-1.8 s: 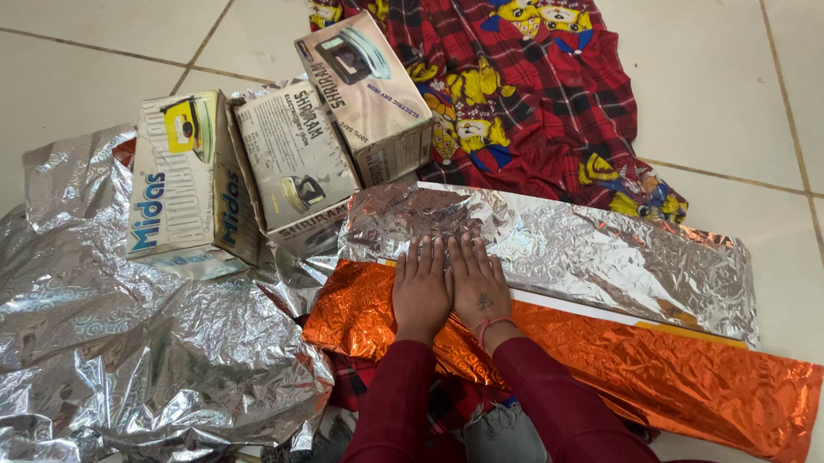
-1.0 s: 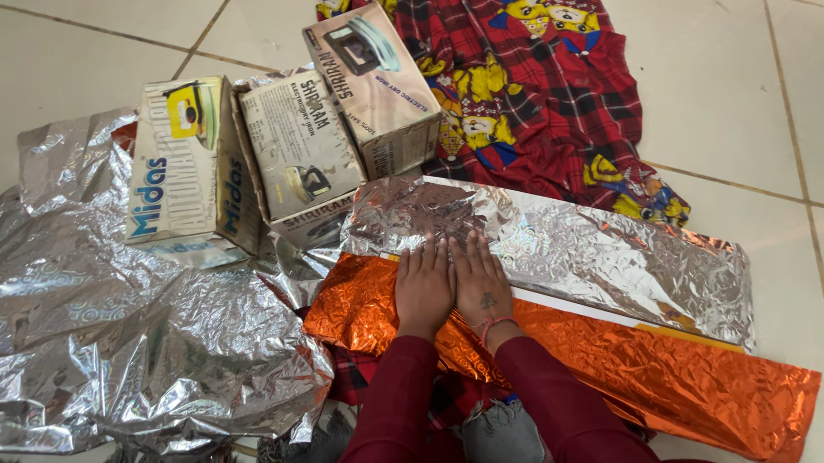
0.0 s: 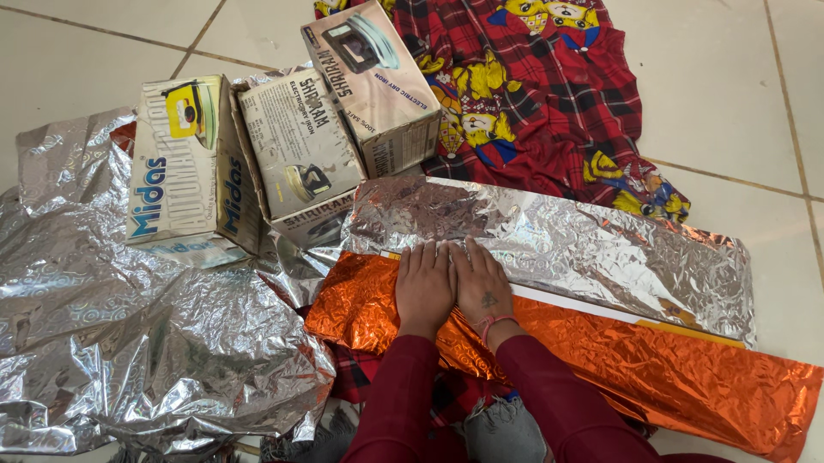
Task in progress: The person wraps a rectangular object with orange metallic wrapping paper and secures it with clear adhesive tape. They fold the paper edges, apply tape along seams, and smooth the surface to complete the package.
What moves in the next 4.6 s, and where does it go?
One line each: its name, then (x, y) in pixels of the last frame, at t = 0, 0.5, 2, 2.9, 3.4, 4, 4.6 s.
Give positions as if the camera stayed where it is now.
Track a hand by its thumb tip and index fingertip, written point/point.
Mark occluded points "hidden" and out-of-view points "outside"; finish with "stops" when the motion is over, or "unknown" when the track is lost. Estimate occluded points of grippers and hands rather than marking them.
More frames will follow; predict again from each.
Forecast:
orange metallic wrapping paper: (566, 313) (568, 314) (551, 338) (550, 332) (537, 313) stops
large silver foil sheet: (148, 322) (148, 322) (148, 322) (19, 338) (82, 312) (139, 321) (139, 321)
small clear tape roll: hidden hidden hidden outside (225, 423) (322, 358) (380, 351)
left hand: (452, 264)/(442, 242) (453, 263)/(442, 264) (346, 271)/(345, 267) (132, 305)/(102, 316) (248, 440)/(218, 407) (170, 458)/(124, 432) outside
right hand: (459, 269)/(454, 243) (459, 268)/(455, 238) (497, 299)/(493, 270) (469, 383)/(456, 341) (404, 401)/(395, 362) (311, 366)/(309, 356) (372, 368)/(367, 369)

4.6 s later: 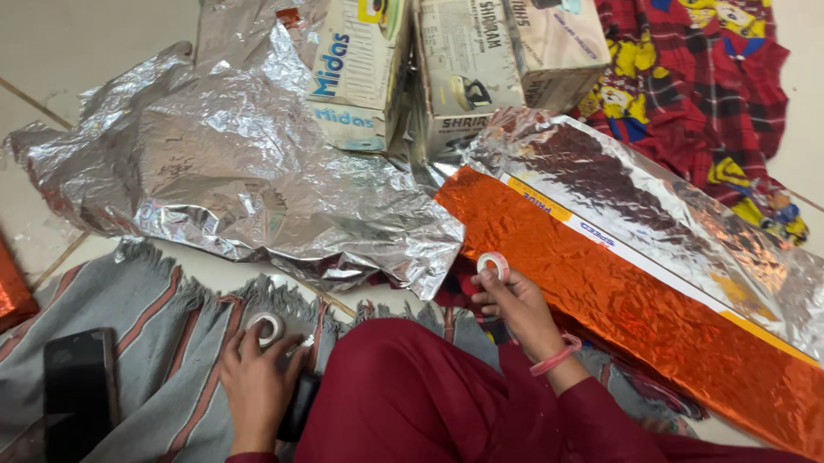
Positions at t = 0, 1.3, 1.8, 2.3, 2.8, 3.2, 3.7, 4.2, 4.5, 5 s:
small clear tape roll: (492, 268) (351, 289) (309, 336) (324, 334) stops
small clear tape roll: (265, 329) (281, 326) (208, 331) (613, 310) (667, 292) (645, 307) (673, 347) (665, 366) (636, 354) (616, 354)
left hand: (304, 354)/(292, 338) (297, 343)/(288, 337) (219, 338)/(226, 338) (607, 356)/(614, 341) (544, 273)/(545, 262) (581, 288)/(576, 259) (658, 362)/(666, 343) (629, 352)/(657, 342) (642, 311)/(640, 336) (587, 296)/(597, 336)
right hand: (491, 275)/(477, 279) (360, 325)/(352, 305) (296, 333)/(290, 315) (628, 338)/(610, 317) (696, 308)/(664, 304) (666, 320)/(648, 314) (659, 387)/(661, 366) (680, 391)/(678, 377) (621, 385)/(627, 362) (625, 368)/(626, 360)

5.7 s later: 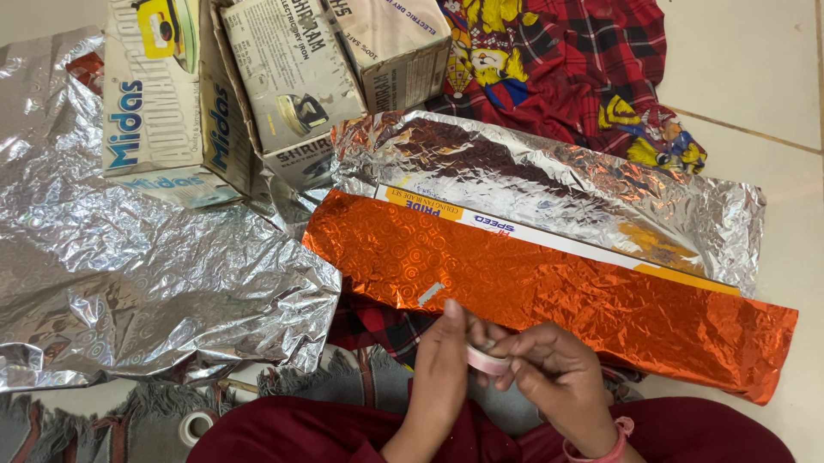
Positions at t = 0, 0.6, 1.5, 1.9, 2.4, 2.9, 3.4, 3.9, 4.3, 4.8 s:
small clear tape roll: (487, 360) (520, 354) (519, 373) (511, 359) (507, 355) (512, 360) (512, 360) (511, 362) (509, 348) (506, 353)
left hand: (456, 305)/(482, 339) (500, 360)/(510, 342) (487, 380)/(507, 372) (497, 360)/(503, 355) (505, 360)/(504, 352) (491, 358)/(504, 352) (488, 356)/(502, 350) (501, 360)/(498, 355) (494, 371)/(507, 347) (498, 353)/(501, 333)
right hand: (519, 367)/(518, 354) (544, 355)/(541, 330) (530, 382)/(528, 354) (510, 379)/(509, 329) (515, 367)/(512, 333) (517, 372)/(514, 338) (516, 372)/(511, 338) (512, 371)/(506, 339) (518, 370)/(514, 335) (514, 363)/(508, 343)

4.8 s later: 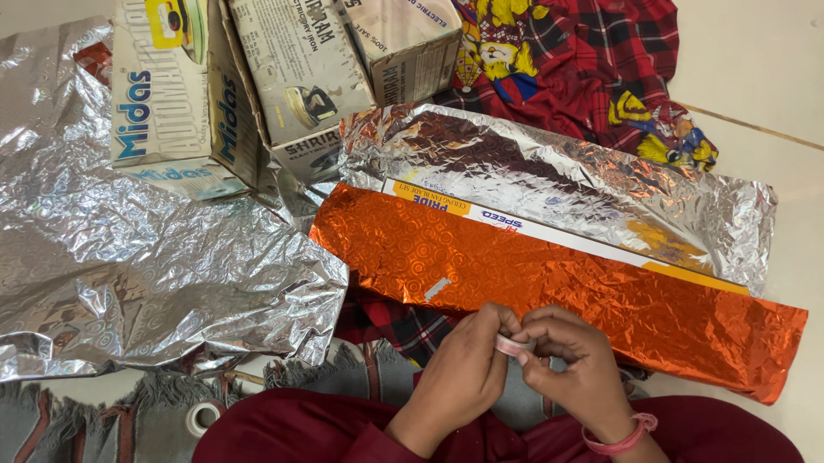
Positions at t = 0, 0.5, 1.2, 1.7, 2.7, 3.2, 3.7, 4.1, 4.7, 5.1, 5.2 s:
small clear tape roll: (512, 347) (514, 346) (500, 334) (494, 361) (474, 364) (471, 385) (487, 403) (494, 375) (497, 337) (491, 330) (488, 330)
left hand: (505, 347)/(509, 327) (502, 343)/(509, 332) (492, 328)/(494, 325) (483, 355)/(499, 348) (436, 310)/(432, 296) (421, 304)/(427, 288) (426, 332)/(426, 329) (447, 307)/(439, 272) (464, 284)/(457, 241) stops
right hand: (521, 358)/(515, 338) (527, 358)/(518, 342) (535, 340)/(519, 318) (516, 364)/(503, 345) (493, 354)/(494, 345) (493, 374)/(496, 368) (498, 402)/(506, 392) (497, 380)/(501, 356) (514, 363)/(495, 319) (502, 326)/(496, 303) (496, 319)/(499, 299)

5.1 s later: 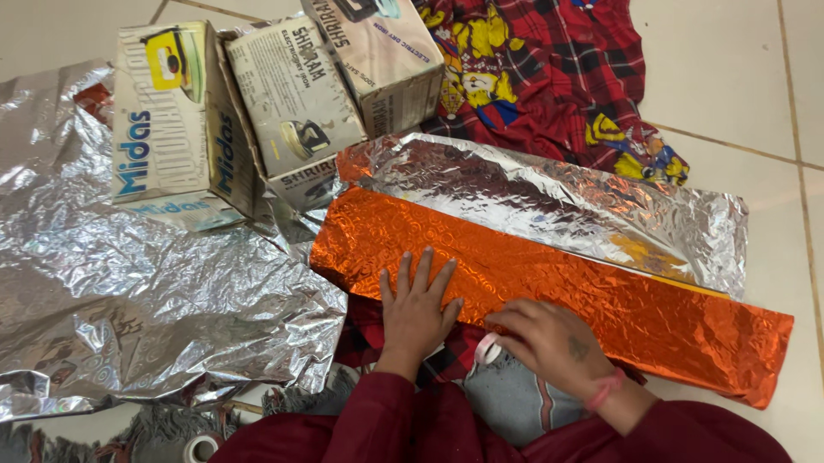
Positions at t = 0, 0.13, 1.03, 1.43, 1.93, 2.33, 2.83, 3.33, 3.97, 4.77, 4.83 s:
orange metallic wrapping paper: (547, 274) (547, 273) (543, 277) (544, 277) (538, 281) (544, 290) (548, 284) (539, 290) (527, 289) (530, 263) (533, 263)
small clear tape roll: (488, 349) (486, 348) (435, 340) (411, 338) (404, 339) stops
left hand: (459, 301)/(451, 260) (458, 302)/(449, 263) (435, 334)/(436, 330) (405, 338)/(414, 322) (451, 319)/(445, 276) (468, 298)/(463, 265) (398, 216)/(378, 217) (360, 260)/(336, 274) (354, 269)/(334, 272) (355, 275)/(353, 289) (355, 276)/(352, 290)
right hand: (499, 343)/(492, 320) (493, 336)/(494, 316) (513, 342)/(505, 317) (508, 345)/(499, 318) (512, 207)/(528, 157) (500, 253)/(486, 234) (500, 310)/(467, 283) (649, 315)/(643, 285) (680, 324)/(669, 279) (657, 314)/(670, 295) (622, 311)/(631, 274)

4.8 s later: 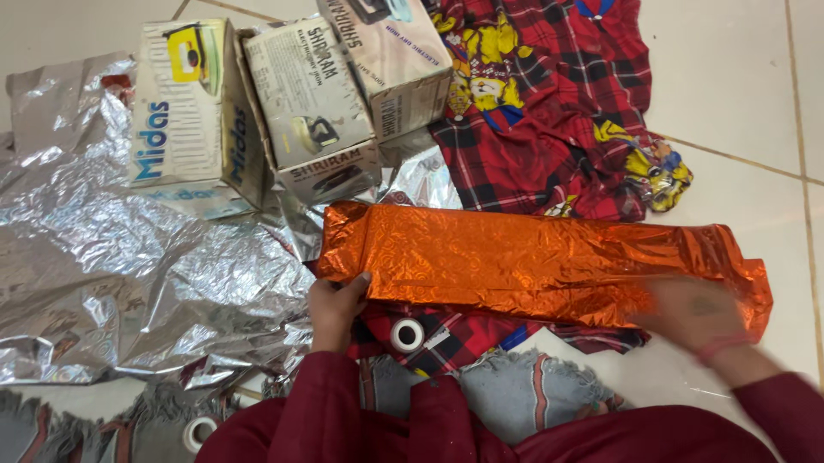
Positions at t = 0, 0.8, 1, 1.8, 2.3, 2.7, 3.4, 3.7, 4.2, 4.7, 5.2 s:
small clear tape roll: (407, 334) (407, 334) (407, 334) (409, 327) (410, 330) (412, 320) (409, 311) (411, 307) (411, 317) stops
left hand: (365, 275)/(361, 289) (381, 309)/(386, 282) (381, 312)/(386, 285) (414, 365)/(409, 317) (414, 341)/(400, 336) (411, 341)/(400, 329) (417, 321)/(401, 312) (416, 321)/(398, 317) (420, 328)/(405, 326) (419, 329)/(407, 338) (418, 326)/(408, 337)
right hand: (628, 319)/(638, 283) (441, 325)/(436, 310) (433, 351)/(434, 322) (417, 314)/(403, 303) (421, 268)/(413, 259) (423, 297)/(433, 304) (406, 282)/(412, 281) (407, 282)/(413, 278) (406, 282)/(412, 280) (405, 280)/(414, 267) (409, 298)/(404, 274)

